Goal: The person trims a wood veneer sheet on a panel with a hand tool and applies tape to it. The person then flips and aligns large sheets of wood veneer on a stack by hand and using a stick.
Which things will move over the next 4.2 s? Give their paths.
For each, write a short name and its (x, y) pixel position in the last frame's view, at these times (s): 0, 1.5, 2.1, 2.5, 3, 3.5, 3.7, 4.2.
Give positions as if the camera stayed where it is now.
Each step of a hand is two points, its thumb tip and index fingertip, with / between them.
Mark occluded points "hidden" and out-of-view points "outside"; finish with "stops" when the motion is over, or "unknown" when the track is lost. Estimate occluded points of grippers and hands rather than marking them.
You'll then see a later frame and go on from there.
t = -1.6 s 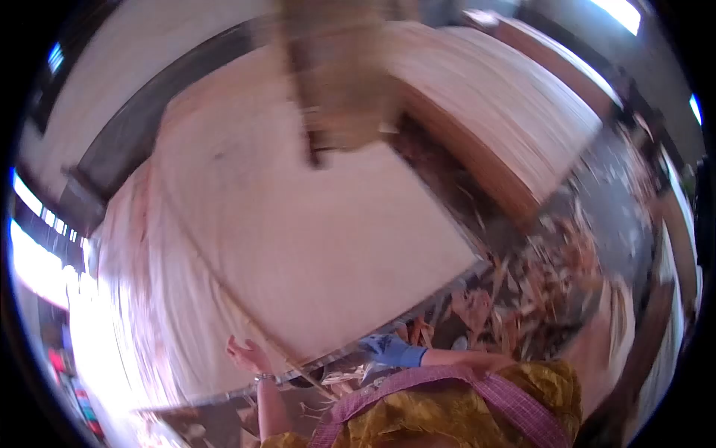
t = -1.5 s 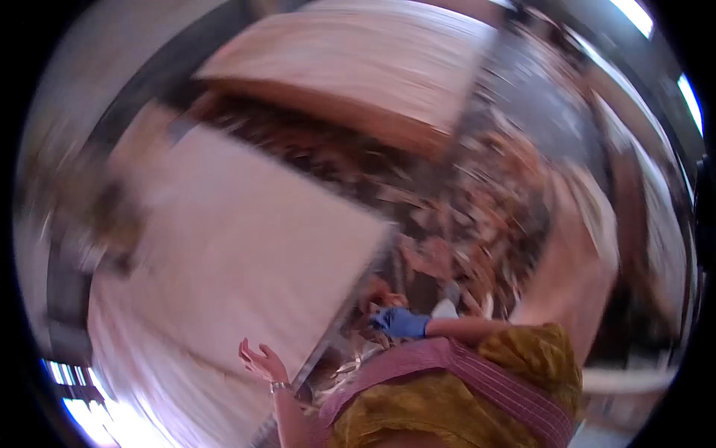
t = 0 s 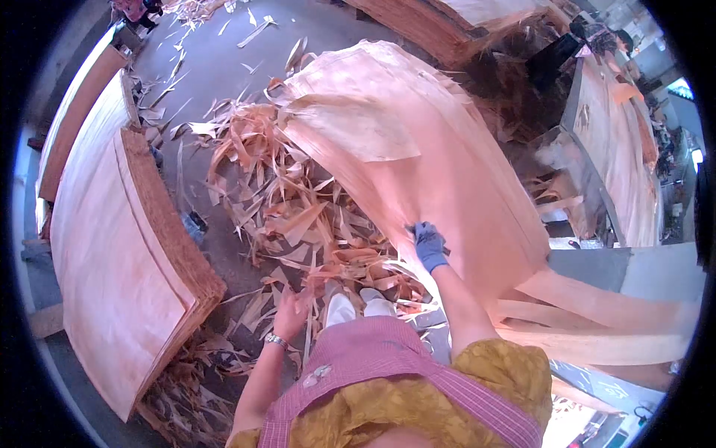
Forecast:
utility knife: (411, 228) (177, 358) (188, 416) (182, 445) outside outside outside outside
wide pink veneer sheet: (397, 185) outside outside outside outside outside outside outside
left hand: (307, 307)/(300, 296) outside outside outside outside outside outside outside
right hand: (416, 234)/(416, 229) (188, 366)/(181, 358) (189, 415)/(190, 416) (181, 445)/(181, 445) outside outside outside outside

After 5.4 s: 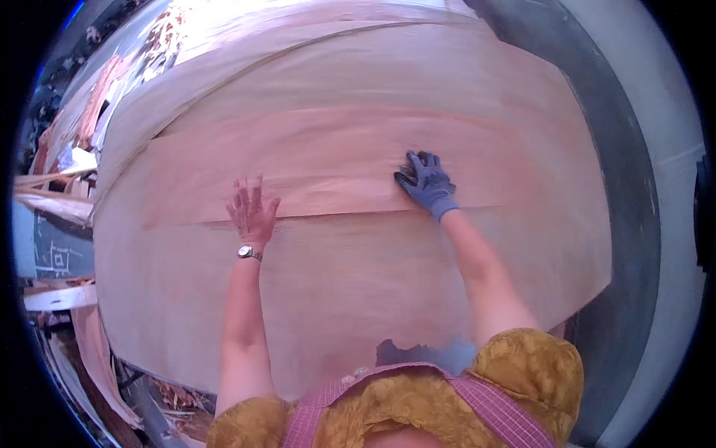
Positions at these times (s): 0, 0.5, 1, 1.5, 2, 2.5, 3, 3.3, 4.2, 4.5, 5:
utility knife: (402, 172) (383, 197) (191, 168) (154, 172) (175, 203) (220, 221) (284, 218) (353, 218) (580, 199) (416, 180) (255, 154)
wide pink veneer sheet: (333, 162) (299, 175) (218, 179) (330, 157) stops
left hand: (275, 202)/(254, 177) (276, 190)/(262, 171) (161, 187)/(150, 177) (149, 183)/(147, 173) (152, 182)/(149, 172) (194, 201)/(177, 185) (232, 205)/(220, 187) (286, 214)/(273, 188) (349, 219)/(337, 193) (358, 208)/(338, 184) (169, 182)/(147, 171)
right hand: (402, 176)/(414, 154) (380, 198)/(391, 174) (195, 172)/(195, 164) (160, 178)/(164, 169) (181, 213)/(184, 203) (228, 225)/(232, 219) (292, 220)/(296, 216) (361, 220)/(364, 217) (559, 205)/(559, 203) (429, 180)/(426, 173) (262, 154)/(258, 152)

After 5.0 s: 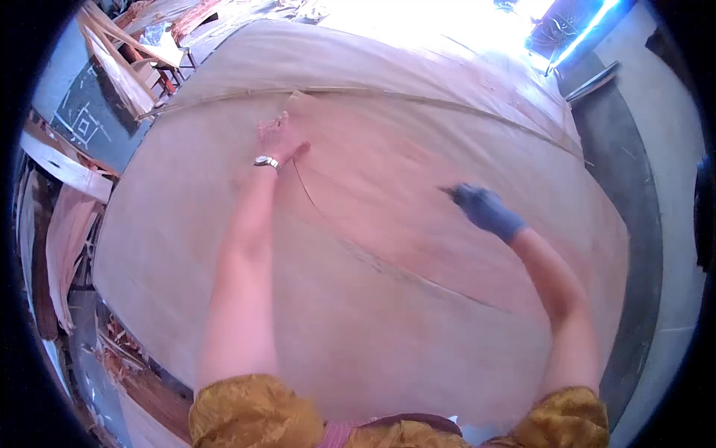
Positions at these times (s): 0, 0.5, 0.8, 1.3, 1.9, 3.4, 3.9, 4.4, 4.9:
utility knife: (451, 193) (301, 125) (415, 157) (491, 208) (559, 274) (559, 367) stops
veneer offcut strip: hidden hidden hidden hidden hidden (577, 287) (576, 293) (575, 292) (598, 270)
left hand: (310, 145)/(286, 112) (305, 147)/(302, 97) (311, 149)/(310, 108) (428, 191)/(430, 163) (510, 270)/(519, 238) (574, 282)/(575, 278) (577, 283)/(577, 280) (578, 282)/(578, 278) (593, 265)/(595, 263)
right hand: (462, 199)/(455, 193) (309, 136)/(310, 130) (416, 160)/(419, 160) (495, 214)/(495, 211) (562, 278)/(561, 275) (559, 370)/(564, 364) stops

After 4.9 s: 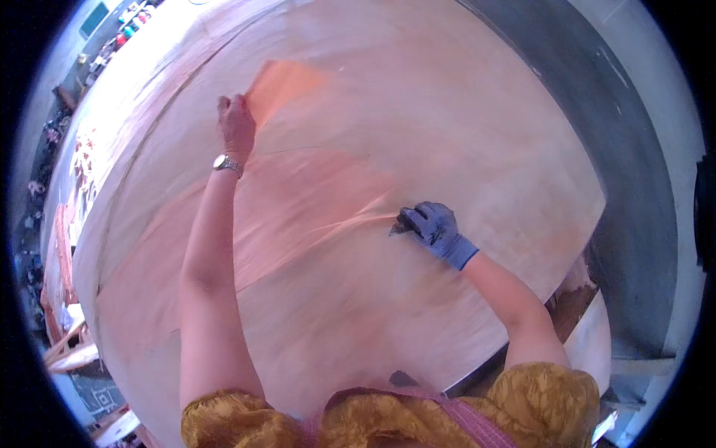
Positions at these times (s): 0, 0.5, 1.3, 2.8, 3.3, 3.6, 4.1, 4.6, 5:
utility knife: (399, 226) (273, 303) (226, 257) (275, 268) (155, 424) outside outside outside outside
veneer offcut strip: (274, 87) (211, 304) outside outside outside outside outside outside hidden
left hand: (245, 106)/(245, 100) (209, 309)/(189, 273) outside outside outside outside outside outside outside
right hand: (409, 227)/(406, 215) (270, 306)/(269, 295) (234, 261)/(222, 249) (271, 276)/(265, 263) (163, 433)/(165, 429) outside outside outside outside

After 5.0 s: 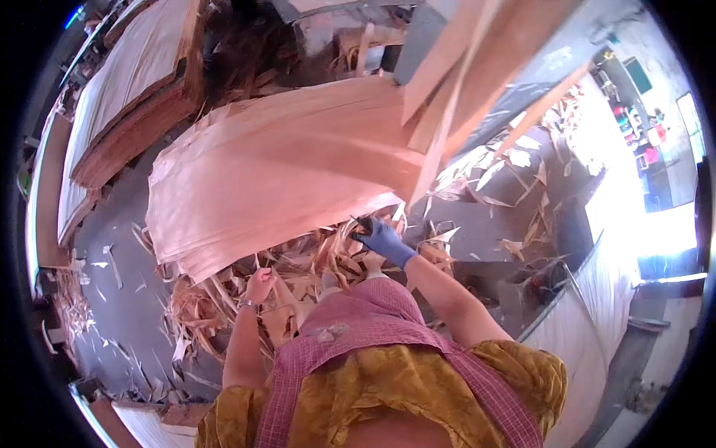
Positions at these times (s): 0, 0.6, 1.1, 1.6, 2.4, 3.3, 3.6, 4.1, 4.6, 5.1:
utility knife: (361, 224) (317, 192) (315, 258) (383, 338) (343, 265) outside outside outside outside outside
long pink veneer sheet: (280, 190) (285, 188) (243, 225) (267, 257) (247, 222) (533, 412) outside outside outside outside
left hand: (275, 279)/(270, 273) (285, 275)/(283, 276) (186, 238)/(202, 235) (191, 231)/(193, 227) (154, 190)/(159, 186) (531, 325)/(541, 317) (588, 380)/(592, 370) (580, 411)/(581, 407) (537, 441)/(536, 438) (523, 436)/(521, 435)
right hand: (355, 236)/(363, 221) (325, 189)/(322, 188) (312, 268)/(315, 261) (369, 346)/(375, 340) (346, 273)/(352, 266) outside outside outside outside outside

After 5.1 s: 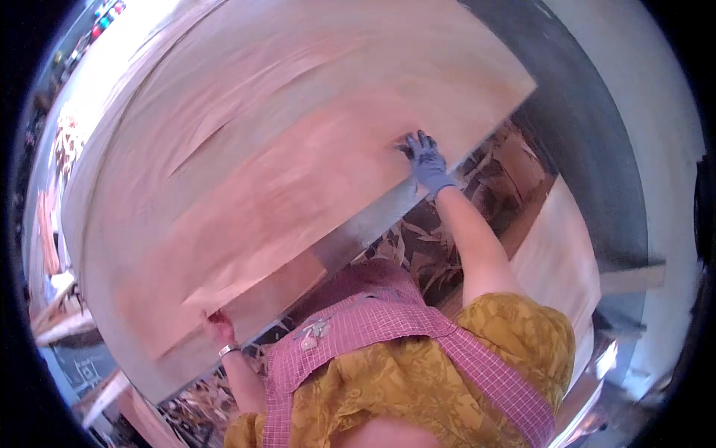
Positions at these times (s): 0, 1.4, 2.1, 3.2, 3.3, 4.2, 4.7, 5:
utility knife: (403, 143) (435, 171) (359, 215) (273, 271) (270, 249) (369, 129) (418, 137) (441, 161)
long pink veneer sheet: (285, 207) (285, 219) (276, 241) (302, 225) stops
left hand: (202, 308)/(208, 302) (285, 287)/(294, 297) (292, 292)/(273, 317) (292, 276)/(255, 286) (294, 274)/(253, 283) (339, 179)/(314, 162) (386, 141)/(374, 125) (408, 139)/(399, 124)
right hand: (411, 154)/(410, 137) (444, 172)/(428, 172) (371, 215)/(361, 212) (275, 259)/(273, 260) (274, 240)/(270, 242) (376, 128)/(371, 124) (427, 139)/(424, 132) (444, 167)/(444, 158)

